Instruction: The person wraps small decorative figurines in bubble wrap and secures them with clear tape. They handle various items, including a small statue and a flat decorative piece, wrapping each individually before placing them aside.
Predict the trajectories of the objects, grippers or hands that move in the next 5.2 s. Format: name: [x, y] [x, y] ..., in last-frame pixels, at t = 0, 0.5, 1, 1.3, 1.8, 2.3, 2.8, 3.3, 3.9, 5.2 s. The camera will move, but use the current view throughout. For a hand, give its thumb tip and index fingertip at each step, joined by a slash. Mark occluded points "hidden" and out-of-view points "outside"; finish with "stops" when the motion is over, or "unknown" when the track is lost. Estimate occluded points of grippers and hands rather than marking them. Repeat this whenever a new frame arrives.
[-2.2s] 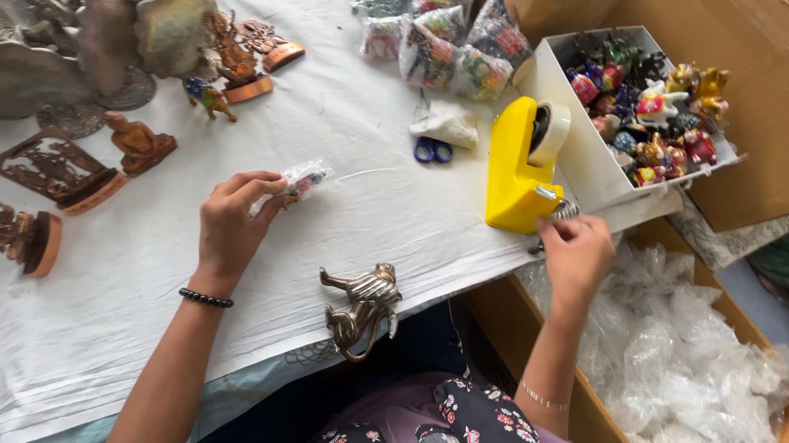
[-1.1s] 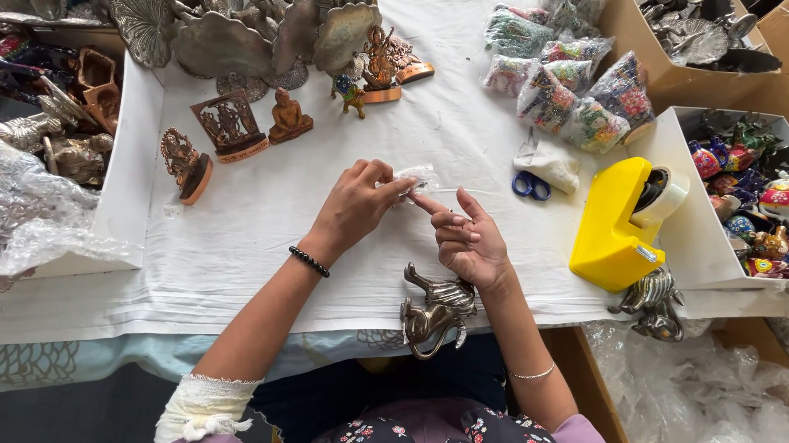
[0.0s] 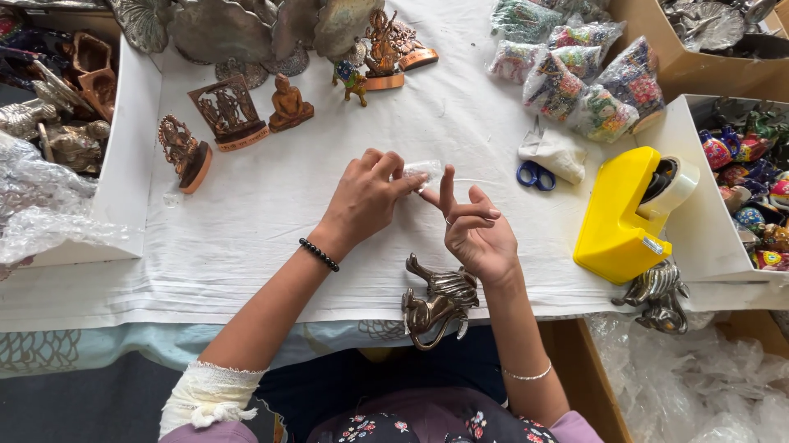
small colorful figurine in bubble wrap: [417, 175] [410, 171] [401, 176] [409, 182] [395, 181] [396, 179] [396, 175] [402, 172] [384, 164] [408, 173]
left hand: [405, 186]/[425, 176] [390, 181]/[419, 171] [373, 197]/[419, 187] [396, 200]/[419, 174] [380, 182]/[383, 168] [356, 165]/[345, 159] [379, 185]/[368, 168] [375, 170]/[368, 174] [370, 151]/[392, 151] [406, 190]/[405, 153]
right hand: [474, 186]/[419, 182] [496, 162]/[472, 142] [421, 166]/[412, 162] [422, 166]/[414, 160] [419, 168]/[415, 165] [420, 168]/[419, 169] [420, 169]/[419, 168] [422, 168]/[422, 169] [419, 176]/[406, 186] [419, 186]/[419, 158]

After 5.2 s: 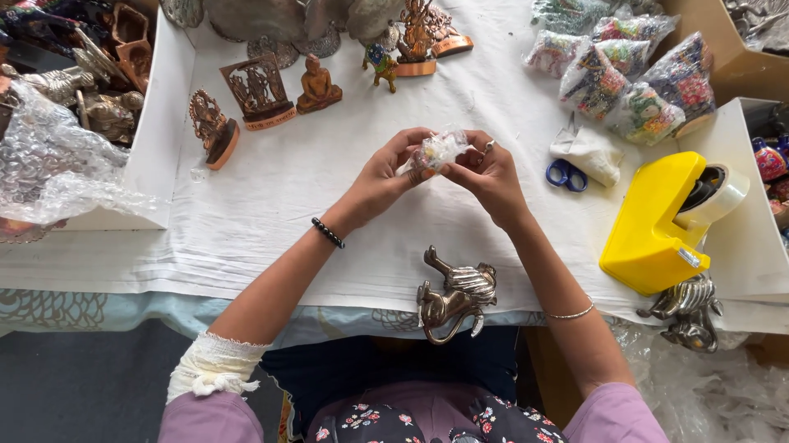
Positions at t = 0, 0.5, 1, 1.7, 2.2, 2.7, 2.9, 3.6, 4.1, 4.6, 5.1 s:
small colorful figurine in bubble wrap: [436, 153] [427, 154] [428, 153] [423, 148] [427, 153] [420, 145] [419, 145] [428, 160] [439, 182] [434, 183] [434, 188]
left hand: [433, 170]/[435, 132] [425, 157]/[428, 143] [430, 170]/[421, 125] [418, 162]/[424, 141] [426, 182]/[434, 139] [422, 170]/[423, 130] [420, 170]/[421, 128] [422, 184]/[424, 137] [431, 200]/[445, 159] [428, 208]/[442, 157] [430, 212]/[441, 172]
right hand: [446, 166]/[448, 138] [437, 158]/[440, 142] [441, 154]/[454, 136] [669, 233]/[685, 225] [702, 241]/[728, 226] [710, 284]/[731, 285] [692, 283]/[715, 288] [615, 266]/[650, 264] [470, 168]/[485, 155] [449, 181]/[482, 130] [453, 185]/[497, 125]

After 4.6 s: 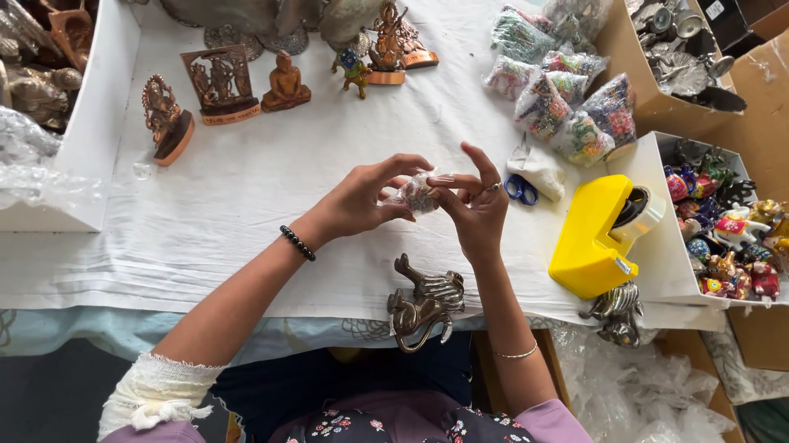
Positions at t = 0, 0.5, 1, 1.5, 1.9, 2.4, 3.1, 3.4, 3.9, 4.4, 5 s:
small colorful figurine in bubble wrap: [419, 193] [420, 198] [421, 204] [423, 203] [433, 184] [414, 167] [414, 166] [418, 166] [419, 167] [411, 164] [410, 160]
left hand: [414, 217]/[432, 168] [415, 221]/[429, 182] [412, 224]/[432, 190] [411, 209]/[429, 168] [417, 206]/[444, 174] [407, 188]/[418, 147] [409, 185]/[413, 149] [409, 184]/[415, 149] [410, 189]/[414, 166] [405, 184]/[401, 167] [402, 179]/[396, 172]
right hand: [432, 192]/[464, 146] [439, 196]/[481, 143] [441, 187]/[449, 151] [433, 195]/[461, 142] [475, 164]/[446, 151] [569, 232]/[582, 215] [667, 274]/[687, 273] [621, 279]/[648, 288] [492, 205]/[511, 202] [423, 161]/[441, 142] [415, 167]/[440, 114]

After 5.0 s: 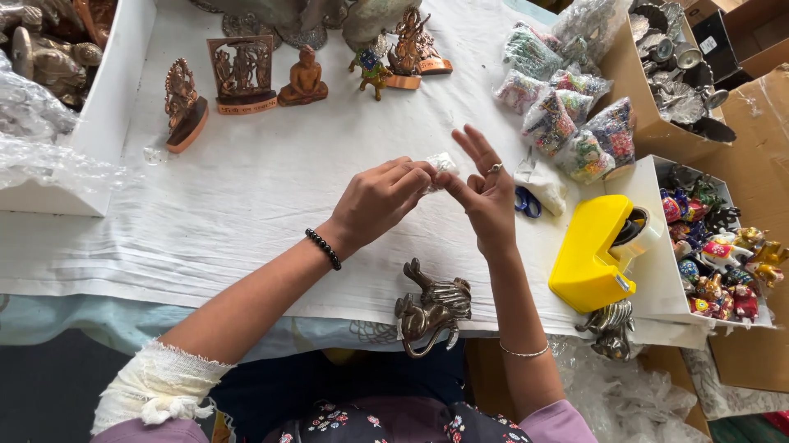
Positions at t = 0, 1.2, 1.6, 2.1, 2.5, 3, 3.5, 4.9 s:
small colorful figurine in bubble wrap: [436, 171] [431, 156] [423, 163] [422, 175] [421, 176] [411, 181] [414, 178] [417, 176]
left hand: [427, 189]/[423, 182] [438, 187]/[436, 127] [422, 177]/[421, 151] [418, 181]/[423, 160] [419, 181]/[424, 157] [401, 168]/[411, 164] [410, 177]/[413, 159] [416, 167]/[421, 156]
right hand: [440, 178]/[467, 127] [428, 180]/[429, 163] [421, 185]/[427, 156] [436, 173]/[432, 161] [435, 176]/[434, 169] [428, 185]/[426, 169] [432, 176]/[436, 160] [424, 178]/[429, 162]

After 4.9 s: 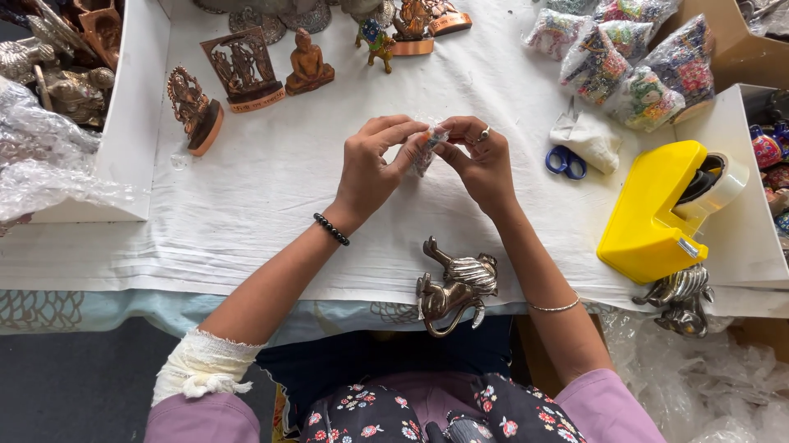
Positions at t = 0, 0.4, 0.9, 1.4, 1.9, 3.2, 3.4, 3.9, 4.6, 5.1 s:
small colorful figurine in bubble wrap: [425, 148] [424, 147] [423, 153] [419, 158] [424, 148] [420, 120] [411, 114] [418, 116] [418, 115] [414, 111]
left hand: [422, 138]/[424, 126] [430, 152]/[426, 131] [424, 167]/[426, 135] [424, 168]/[438, 145] [425, 157]/[425, 102] [404, 137]/[403, 118] [396, 130]/[396, 111] [401, 132]/[398, 112] [400, 132]/[397, 113] [397, 127]/[394, 110]
right hand: [435, 148]/[439, 130] [441, 140]/[445, 112] [441, 146]/[437, 109] [440, 143]/[446, 141] [421, 159]/[443, 111] [508, 152]/[511, 122] [706, 242]/[718, 223] [706, 238]/[746, 236] [687, 270]/[721, 278] [680, 276]/[715, 281]

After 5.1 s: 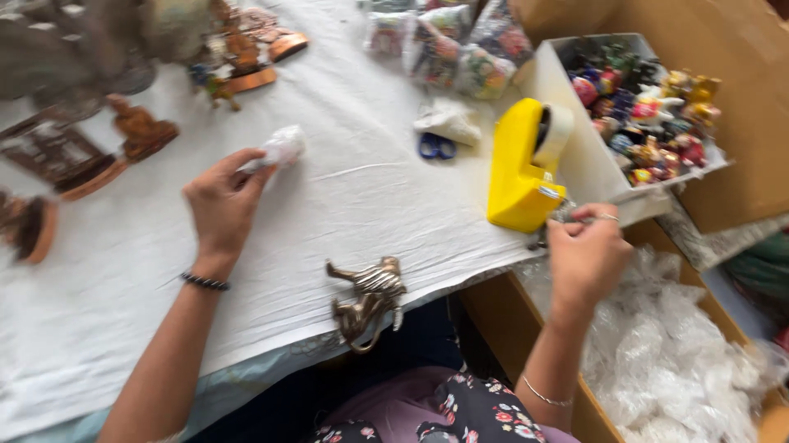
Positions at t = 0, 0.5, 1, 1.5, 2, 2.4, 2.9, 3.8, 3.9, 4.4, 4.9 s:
small colorful figurine in bubble wrap: [281, 148] [290, 156] [287, 159] [282, 151] [277, 149] [287, 147] [268, 161] [284, 152] [281, 153] [298, 158] [279, 167]
left hand: [269, 167]/[261, 152] [283, 177]/[275, 157] [282, 181]/[279, 158] [272, 177]/[266, 153] [252, 155]/[262, 151] [270, 169]/[274, 148] [267, 162]/[257, 139] [292, 174]/[271, 134] [287, 174]/[266, 134] [304, 179]/[277, 134] [297, 180]/[281, 142]
right hand: [555, 222]/[580, 218] [314, 179]/[318, 158] [287, 166]/[309, 143] [280, 166]/[308, 148] [288, 175]/[276, 147] [300, 142]/[301, 137] [361, 164]/[362, 150] [570, 200]/[583, 192] [552, 206]/[564, 201] [495, 247]/[487, 236] [325, 177]/[318, 141]

